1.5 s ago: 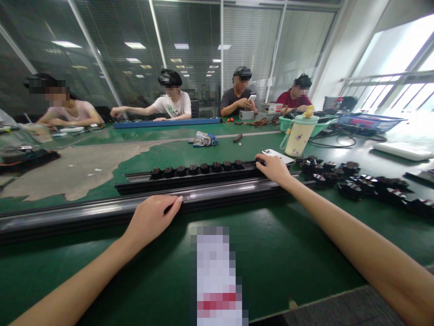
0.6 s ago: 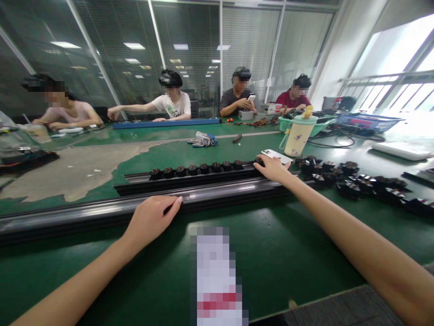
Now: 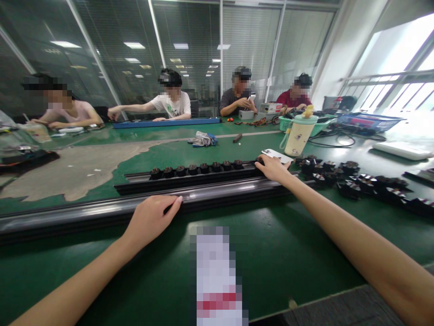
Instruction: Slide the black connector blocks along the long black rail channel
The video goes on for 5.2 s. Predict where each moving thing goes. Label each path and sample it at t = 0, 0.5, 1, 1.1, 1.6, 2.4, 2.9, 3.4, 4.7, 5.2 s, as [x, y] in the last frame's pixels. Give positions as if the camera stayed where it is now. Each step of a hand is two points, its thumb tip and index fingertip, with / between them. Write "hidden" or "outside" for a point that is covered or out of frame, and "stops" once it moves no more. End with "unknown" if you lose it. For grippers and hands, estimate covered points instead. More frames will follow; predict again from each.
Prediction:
black connector block: [261, 161] [263, 161] [264, 162] [264, 162] [265, 162] [266, 162] [266, 162] [267, 161] stops

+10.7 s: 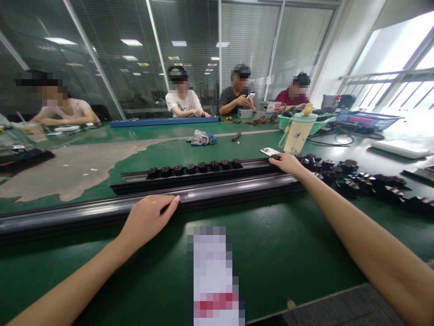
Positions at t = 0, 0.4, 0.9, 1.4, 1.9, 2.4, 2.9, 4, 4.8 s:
right hand: [269, 160]/[274, 160] [271, 159]/[275, 159] [271, 160]/[276, 160] [271, 159]/[278, 163] [272, 160]/[278, 161] [273, 159]/[279, 162] [274, 159]/[280, 153] [276, 159]/[278, 152] [274, 159]/[283, 163]

